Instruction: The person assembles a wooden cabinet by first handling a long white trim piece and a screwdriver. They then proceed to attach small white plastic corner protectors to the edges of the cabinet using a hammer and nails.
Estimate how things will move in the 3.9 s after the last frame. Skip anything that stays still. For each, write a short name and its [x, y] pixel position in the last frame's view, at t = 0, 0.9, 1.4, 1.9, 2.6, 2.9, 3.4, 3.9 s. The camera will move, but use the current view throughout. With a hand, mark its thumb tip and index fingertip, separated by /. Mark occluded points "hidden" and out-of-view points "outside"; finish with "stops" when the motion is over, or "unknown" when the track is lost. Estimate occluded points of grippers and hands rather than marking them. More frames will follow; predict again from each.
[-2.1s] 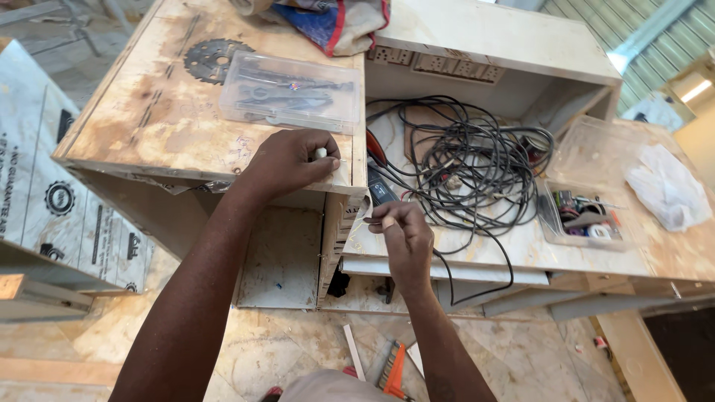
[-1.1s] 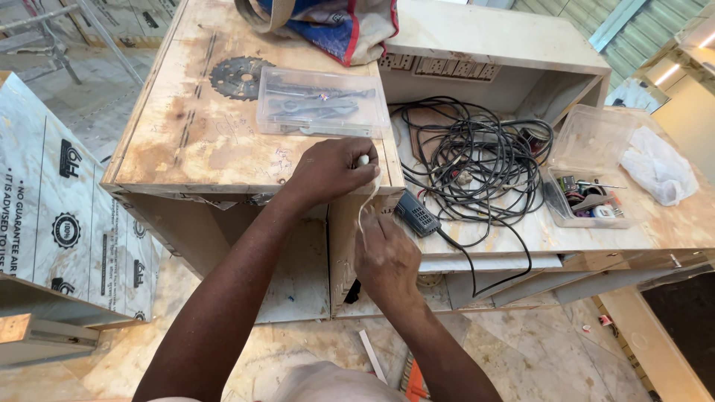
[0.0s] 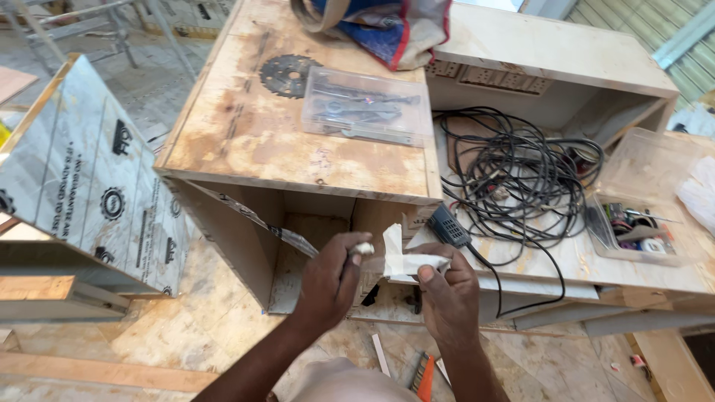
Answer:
crumpled white tape wad: [363, 249] [370, 278] [373, 292] [394, 282] [398, 286] [430, 281] [387, 257] [397, 240]
strip of white masking tape: [400, 257] [401, 278] [384, 297] hidden hidden hidden hidden hidden
left hand: [355, 256]/[364, 237] [367, 269]/[391, 266] [376, 296]/[381, 287] [390, 283]/[387, 265] [401, 297]/[404, 282] [421, 289]/[419, 270] [388, 254]/[395, 250] [404, 246]/[400, 221]
right hand: [426, 268]/[423, 251] [420, 279]/[418, 277] [394, 273]/[415, 255] [398, 286]/[402, 268] [423, 292]/[423, 285] [442, 287]/[446, 268] [437, 252]/[439, 241] [432, 213]/[439, 211]

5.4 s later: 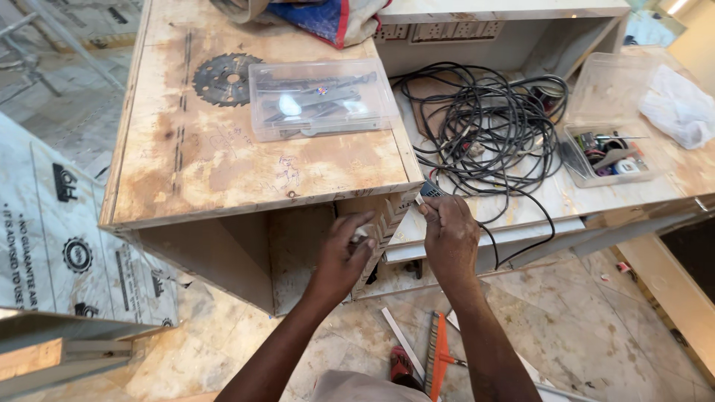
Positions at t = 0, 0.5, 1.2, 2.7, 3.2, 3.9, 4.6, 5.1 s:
crumpled white tape wad: [360, 237] [364, 227] [370, 215] hidden hidden [395, 247] [396, 263] [382, 281]
small metal blade: [420, 200] [421, 197] hidden [394, 265] [401, 268] [402, 236] [402, 203] [419, 206]
left hand: [372, 243]/[372, 214] [412, 208]/[394, 205] [378, 213]/[385, 213] [376, 212]/[372, 195] [383, 217]/[384, 208] [403, 243]/[400, 240] [401, 269]/[390, 249] [383, 285]/[364, 251]
right hand: [426, 205]/[430, 206] [428, 200]/[427, 202] [371, 277]/[363, 271] [406, 272]/[403, 264] [411, 271]/[406, 267] [402, 254]/[405, 223] [409, 207]/[409, 209] [429, 197]/[431, 202]

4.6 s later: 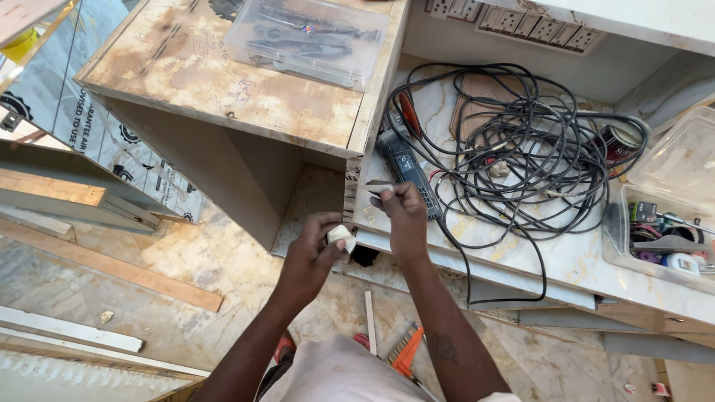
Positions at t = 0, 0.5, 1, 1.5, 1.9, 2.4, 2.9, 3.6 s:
crumpled white tape wad: [338, 234] [327, 248] [319, 258] [315, 266] [325, 249] [321, 256] [304, 247] [311, 235]
small metal blade: [380, 184] [400, 195] hidden hidden hidden [370, 220] [366, 223] [363, 230]
left hand: [340, 242]/[340, 220] [326, 252]/[324, 215] [321, 261]/[329, 255] [311, 269]/[320, 261] [326, 253]/[339, 243] [328, 259]/[327, 255] [313, 248]/[314, 247] [317, 241]/[327, 230]
right hand: [385, 190]/[384, 193] [413, 190]/[415, 196] [311, 271]/[321, 250] [320, 269]/[325, 264] [320, 266]/[325, 250] [369, 226]/[370, 216] [365, 221]/[366, 221] [364, 231]/[369, 235]

